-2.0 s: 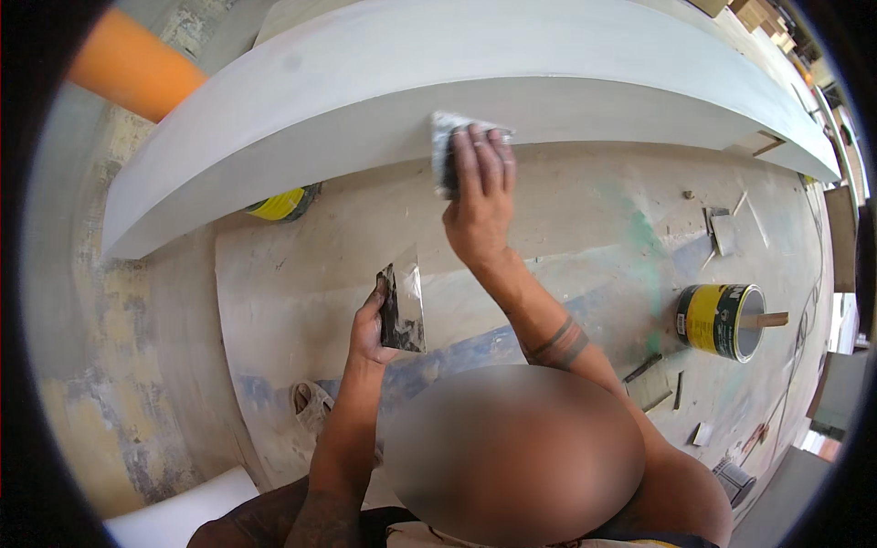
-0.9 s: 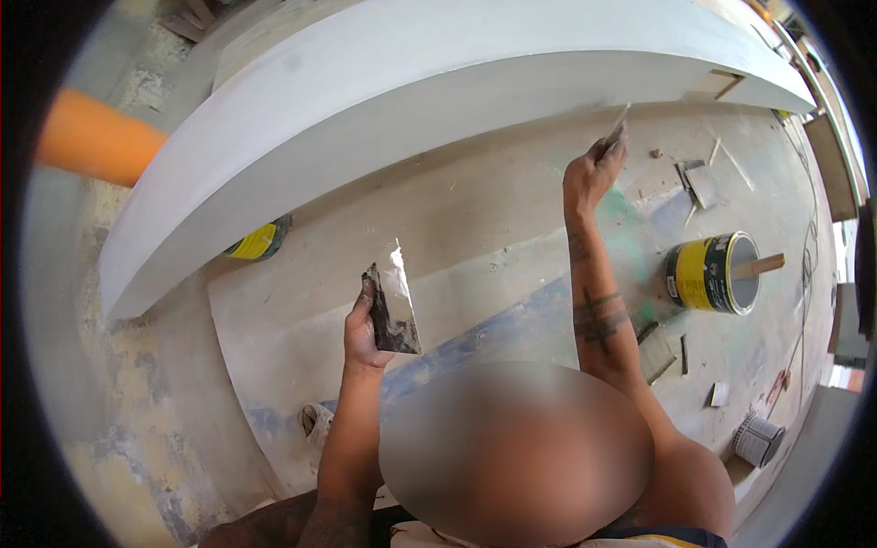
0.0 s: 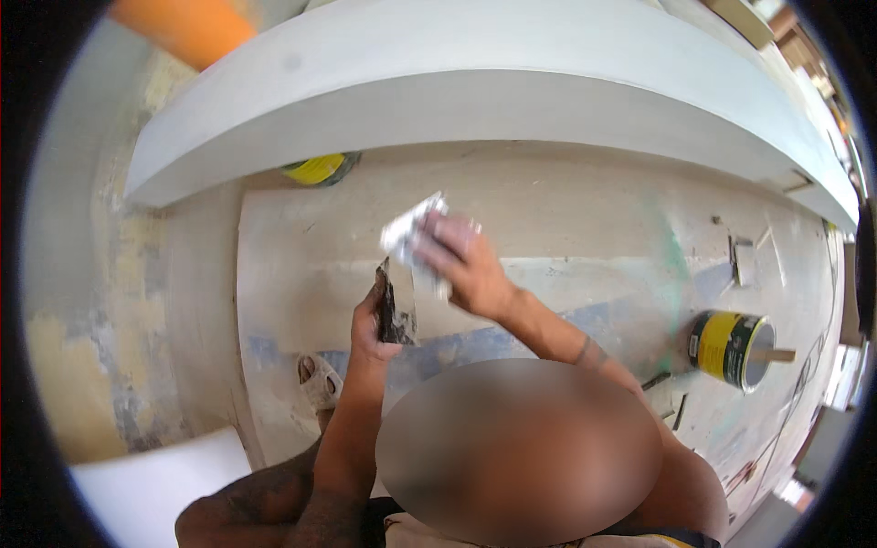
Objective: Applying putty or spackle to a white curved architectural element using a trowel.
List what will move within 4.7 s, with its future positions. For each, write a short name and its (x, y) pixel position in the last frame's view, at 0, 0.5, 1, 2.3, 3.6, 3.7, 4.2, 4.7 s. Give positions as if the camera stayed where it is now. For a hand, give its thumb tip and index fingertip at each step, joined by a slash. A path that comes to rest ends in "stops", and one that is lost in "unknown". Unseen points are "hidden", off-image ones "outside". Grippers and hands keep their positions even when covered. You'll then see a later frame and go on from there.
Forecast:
wide metal scraper with putty: (397, 304) (537, 245) (605, 256) (547, 263) (576, 239) (569, 249) (545, 266) (617, 222)
small metal putty scraper: (422, 240) (635, 270) (682, 254) (752, 177) (668, 222) (727, 207) (727, 165) (642, 274)
left hand: (375, 282)/(393, 266) (511, 237)/(524, 221) (565, 261)/(619, 251) (525, 254)/(532, 249) (578, 208)/(595, 207) (565, 216)/(583, 214) (537, 238)/(558, 233) (600, 220)/(614, 229)
right hand: (440, 265)/(412, 242) (625, 291)/(637, 263) (690, 268)/(684, 254) (742, 183)/(757, 179) (661, 253)/(672, 223) (718, 211)/(736, 196) (713, 181)/(736, 167) (627, 296)/(649, 272)

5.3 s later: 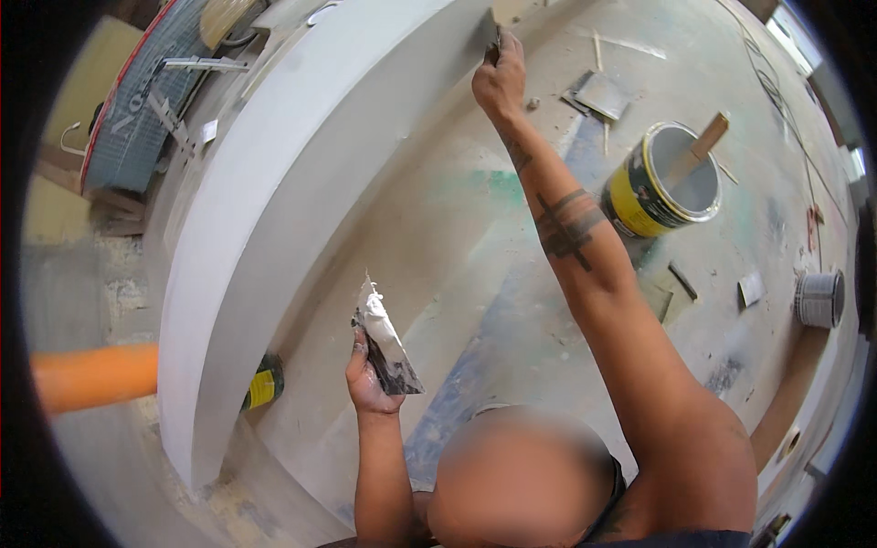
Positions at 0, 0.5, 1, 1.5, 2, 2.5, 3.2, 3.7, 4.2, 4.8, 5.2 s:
wide metal scraper with putty: (384, 342) (390, 335) (399, 330) (410, 285) (376, 309) (376, 323) (428, 298) (393, 315) (386, 345) (408, 321) (396, 315)
small metal putty scraper: (493, 38) (379, 171) (453, 261) (460, 271) (538, 56) (501, 19) (453, 206) (534, 28) (492, 27) (488, 94) (455, 204)
left hand: (355, 335)/(368, 312) (366, 331)/(374, 314) (367, 310)/(388, 289) (389, 313)/(388, 278) (369, 335)/(365, 305) (363, 346)/(358, 319) (392, 264)/(420, 242) (352, 300)/(373, 273) (353, 331)/(369, 304) (379, 308)/(400, 276) (362, 300)/(380, 271)
right hand: (492, 55)/(497, 24) (406, 203)/(386, 157) (486, 280)/(443, 266) (482, 259)/(464, 256) (529, 61)/(525, 38) (528, 36)/(504, 10) (478, 235)/(446, 223) (540, 40)/(528, 10) (519, 50)/(490, 17) (519, 124)/(489, 97) (490, 228)/(442, 225)

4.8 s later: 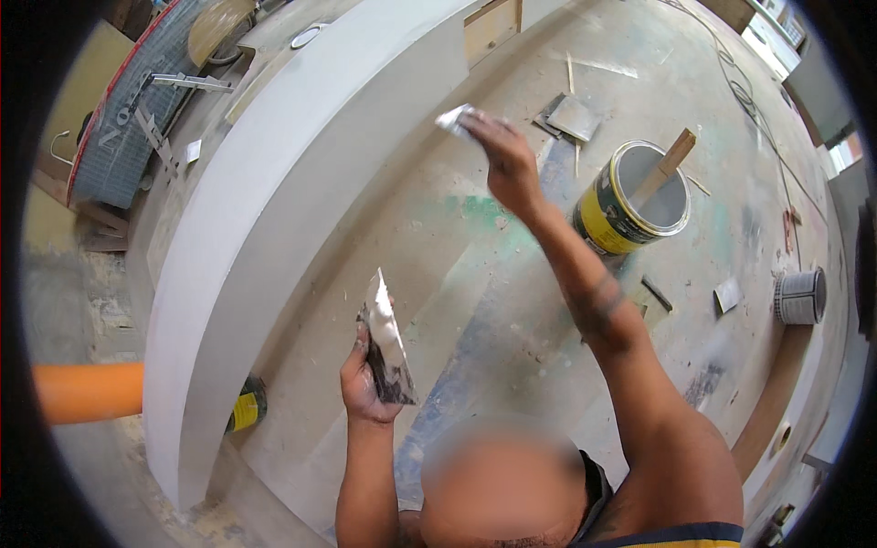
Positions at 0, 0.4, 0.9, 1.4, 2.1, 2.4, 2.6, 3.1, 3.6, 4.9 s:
wide metal scraper with putty: (386, 342) (375, 337) (364, 363) (375, 371) (377, 373) (375, 376) (378, 375) (381, 374) (381, 369) (403, 323)
small metal putty scraper: (460, 122) (430, 230) (483, 23) (464, 92) (496, 6) (447, 15) (347, 69) (500, 12) (424, 77) (478, 320)
left hand: (359, 330)/(377, 300) (342, 322)/(359, 294) (329, 354)/(341, 329) (338, 358)/(355, 334) (342, 361)/(354, 332) (339, 364)/(353, 339) (343, 361)/(358, 338) (346, 362)/(363, 337) (349, 355)/(366, 333) (372, 322)/(384, 295)
right hand: (490, 151)/(461, 125) (463, 252)/(417, 250) (497, 44)/(485, 8) (490, 114)/(459, 90) (500, 35)/(492, 6) (464, 38)/(452, 19) (376, 87)/(359, 67) (512, 28)/(501, 6) (473, 103)/(424, 82) (491, 315)/(494, 302)

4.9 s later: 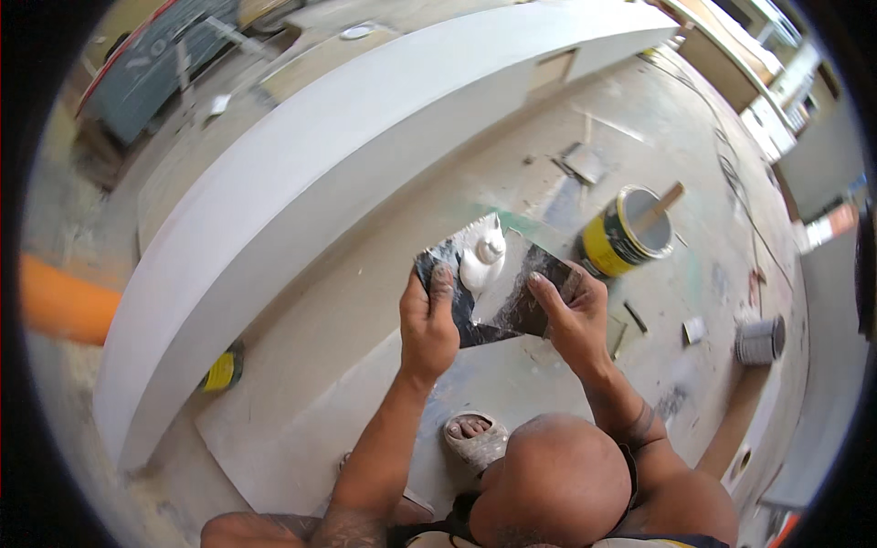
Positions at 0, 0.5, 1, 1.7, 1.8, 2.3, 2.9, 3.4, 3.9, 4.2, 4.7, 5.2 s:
wide metal scraper with putty: (466, 274) (571, 332) (512, 199) (532, 148) (546, 158) (589, 131) (577, 140) (521, 180) (531, 177) (531, 182) (521, 188) (521, 158)
small metal putty scraper: (523, 285) (653, 325) (573, 263) (625, 167) (632, 156) (641, 63) (632, 109) (603, 58) (597, 54) (558, 39) (549, 51) (554, 141)
left hand: (441, 268)/(451, 249) (553, 291)/(576, 287) (474, 156)/(499, 151) (514, 102)/(532, 124) (525, 122)/(545, 136) (578, 130)/(582, 134) (562, 147)/(583, 135) (511, 183)/(513, 172) (524, 178)/(526, 182) (523, 182)/(523, 192) (515, 180)/(521, 187) (520, 143)/(540, 147)
right hand: (538, 279)/(536, 273) (658, 351)/(675, 328) (574, 287)/(564, 269) (626, 163)/(620, 162) (636, 148)/(628, 151) (653, 57)/(645, 58) (640, 104)/(631, 103) (604, 54)/(601, 48) (600, 56)/(599, 41) (560, 54)/(561, 28) (551, 76)/(550, 47) (570, 162)/(563, 154)

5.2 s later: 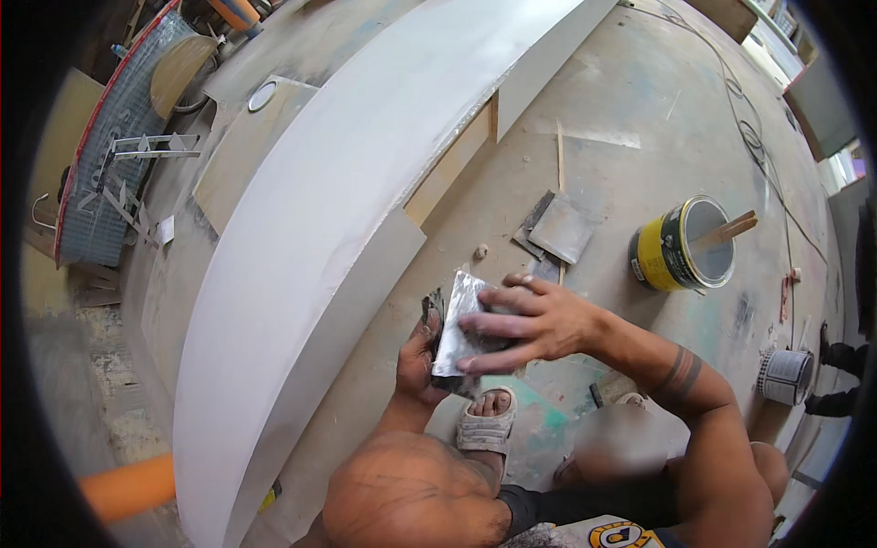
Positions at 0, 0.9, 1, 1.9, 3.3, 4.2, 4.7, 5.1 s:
wide metal scraper with putty: (436, 336) (437, 345) (440, 346) (448, 343) (440, 333) (460, 355) (441, 345) (454, 355)
small metal putty scraper: (469, 326) (508, 110) (496, 121) (564, 103) (486, 273) (418, 227) (494, 282) (454, 242)
left hand: (431, 312)/(468, 292) (408, 324)/(432, 312) (412, 324)/(437, 312) (416, 321)/(443, 305) (409, 314)/(432, 295) (439, 338)/(456, 324) (418, 326)/(443, 308) (431, 338)/(450, 320)
right hand: (502, 342)/(472, 375) (530, 144)/(512, 99) (520, 153)/(502, 111) (563, 118)/(562, 91) (500, 309)/(470, 305) (442, 252)/(406, 232) (510, 309)/(479, 301) (472, 268)/(452, 232)

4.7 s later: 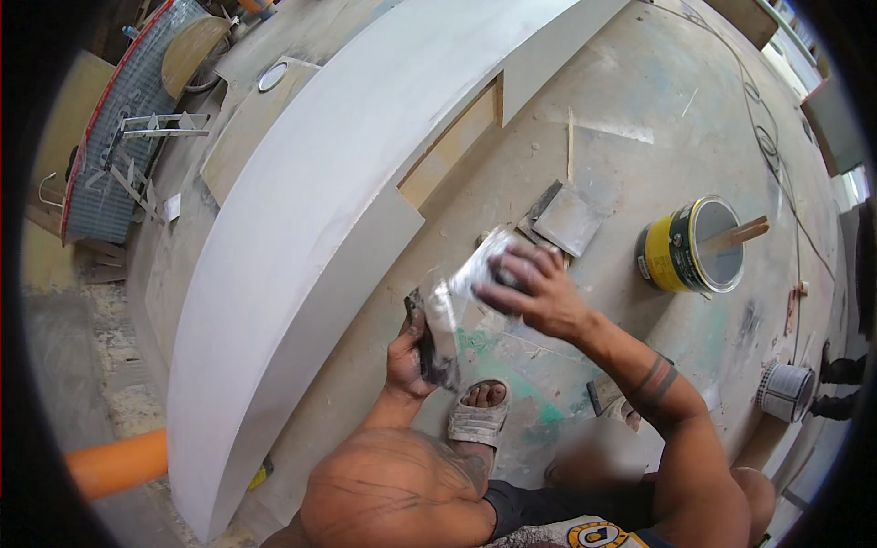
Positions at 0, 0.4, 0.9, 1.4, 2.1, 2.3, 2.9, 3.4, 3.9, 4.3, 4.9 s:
wide metal scraper with putty: (436, 332) (449, 343) (448, 340) (449, 299) (514, 262) (549, 328) (494, 272) (537, 268) (530, 260) (522, 265) (531, 190)
small metal putty scraper: (493, 270) (451, 226) (488, 213) (526, 321) (575, 283) (606, 243) (587, 262) (662, 305) (623, 298) (664, 209) (580, 206)
open yellow paint can with stir stick: (689, 245) (689, 245) (689, 245) (689, 245) (689, 245) (689, 245) (689, 245) (689, 245) (694, 243) (717, 184) (746, 113)
left hand: (413, 311)/(441, 294) (426, 323)/(447, 306) (426, 322)/(449, 311) (420, 279)/(447, 262) (490, 252)/(496, 241) (537, 307)/(547, 280) (481, 244)/(508, 242) (507, 238)/(529, 228) (500, 236)/(517, 226) (510, 240)/(524, 235) (536, 224)/(524, 182)
right hand: (508, 298)/(476, 288) (469, 254)/(450, 215) (502, 227)/(494, 188) (525, 310)/(525, 307) (575, 291)/(573, 279) (612, 258)/(609, 248) (588, 299)/(573, 274) (689, 323)/(671, 308) (636, 310)/(628, 299) (675, 227)/(669, 205) (592, 194)/(580, 200)

